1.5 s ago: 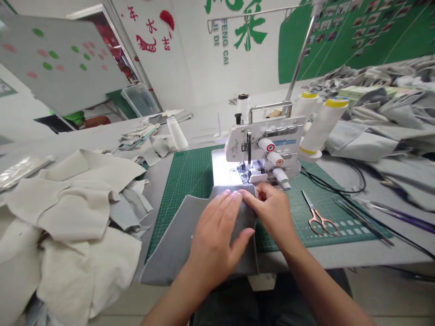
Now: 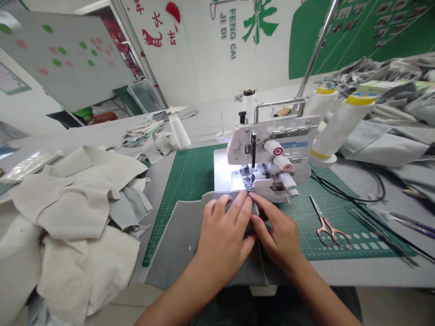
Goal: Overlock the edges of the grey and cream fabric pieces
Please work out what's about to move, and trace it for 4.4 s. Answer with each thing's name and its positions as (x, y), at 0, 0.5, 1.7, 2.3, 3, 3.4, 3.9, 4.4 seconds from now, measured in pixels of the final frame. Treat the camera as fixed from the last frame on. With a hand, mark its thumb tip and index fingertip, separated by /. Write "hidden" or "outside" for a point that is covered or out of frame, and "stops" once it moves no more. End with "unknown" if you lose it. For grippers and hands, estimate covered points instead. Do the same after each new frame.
grey fabric piece: (195, 240) (195, 239) (217, 239) (215, 240) (202, 237) (200, 239) (200, 236) (216, 235)
left hand: (250, 230)/(253, 199) (248, 231)/(254, 198) (243, 121)/(256, 127) (227, 151)/(224, 153) (266, 241)/(250, 193) (266, 239)/(248, 196) (262, 234)/(246, 188) (217, 123)/(239, 115)
right hand: (253, 215)/(249, 195) (250, 217)/(249, 195) (248, 215)/(250, 195) (248, 214)/(250, 194) (259, 228)/(261, 205) (249, 224)/(243, 200) (244, 219)/(241, 197) (242, 216)/(241, 197)

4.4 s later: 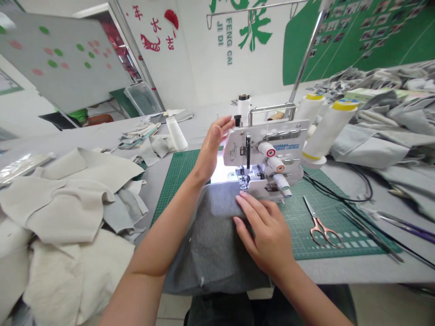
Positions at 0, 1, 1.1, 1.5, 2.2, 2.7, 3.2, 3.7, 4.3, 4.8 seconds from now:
grey fabric piece: (212, 235) (195, 235) (196, 236) (195, 235) (196, 233) (197, 233) (197, 231) (197, 229) (202, 225) (203, 223)
left hand: (214, 126)/(234, 118) (247, 240)/(246, 207) (251, 244)/(244, 208) (257, 246)/(244, 207) (256, 243)/(244, 206) (254, 236)/(242, 198) (251, 226)/(240, 192) (248, 219)/(239, 189) (261, 254)/(245, 212) (249, 232)/(243, 201)
right hand: (238, 216)/(237, 197) (244, 220)/(245, 198) (245, 222)/(254, 198) (248, 222)/(252, 205) (248, 226)/(246, 235) (238, 241)/(242, 255) (236, 252)/(242, 267) (235, 254)/(235, 260) (235, 252)/(229, 256) (234, 260)/(221, 243)

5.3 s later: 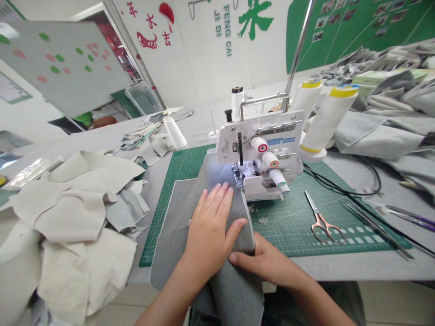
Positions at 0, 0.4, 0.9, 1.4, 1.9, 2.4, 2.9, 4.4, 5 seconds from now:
grey fabric piece: (198, 219) (200, 218) (205, 223) (204, 215) (201, 211) (200, 207) (198, 205) (200, 190) (202, 187)
left hand: (242, 219)/(234, 191) (240, 209)/(232, 183) (233, 194)/(232, 175) (254, 265)/(243, 221) (243, 239)/(240, 207) (241, 223)/(237, 196) (242, 216)/(236, 189) (229, 188)/(232, 176) (229, 226)/(242, 210)
right hand: (229, 257)/(221, 253) (229, 259)/(223, 257) (228, 257)/(223, 257) (225, 257)/(223, 263) (226, 254)/(220, 259) (227, 256)/(220, 267) (228, 252)/(219, 265) (223, 221)/(211, 238) (223, 219)/(220, 239)

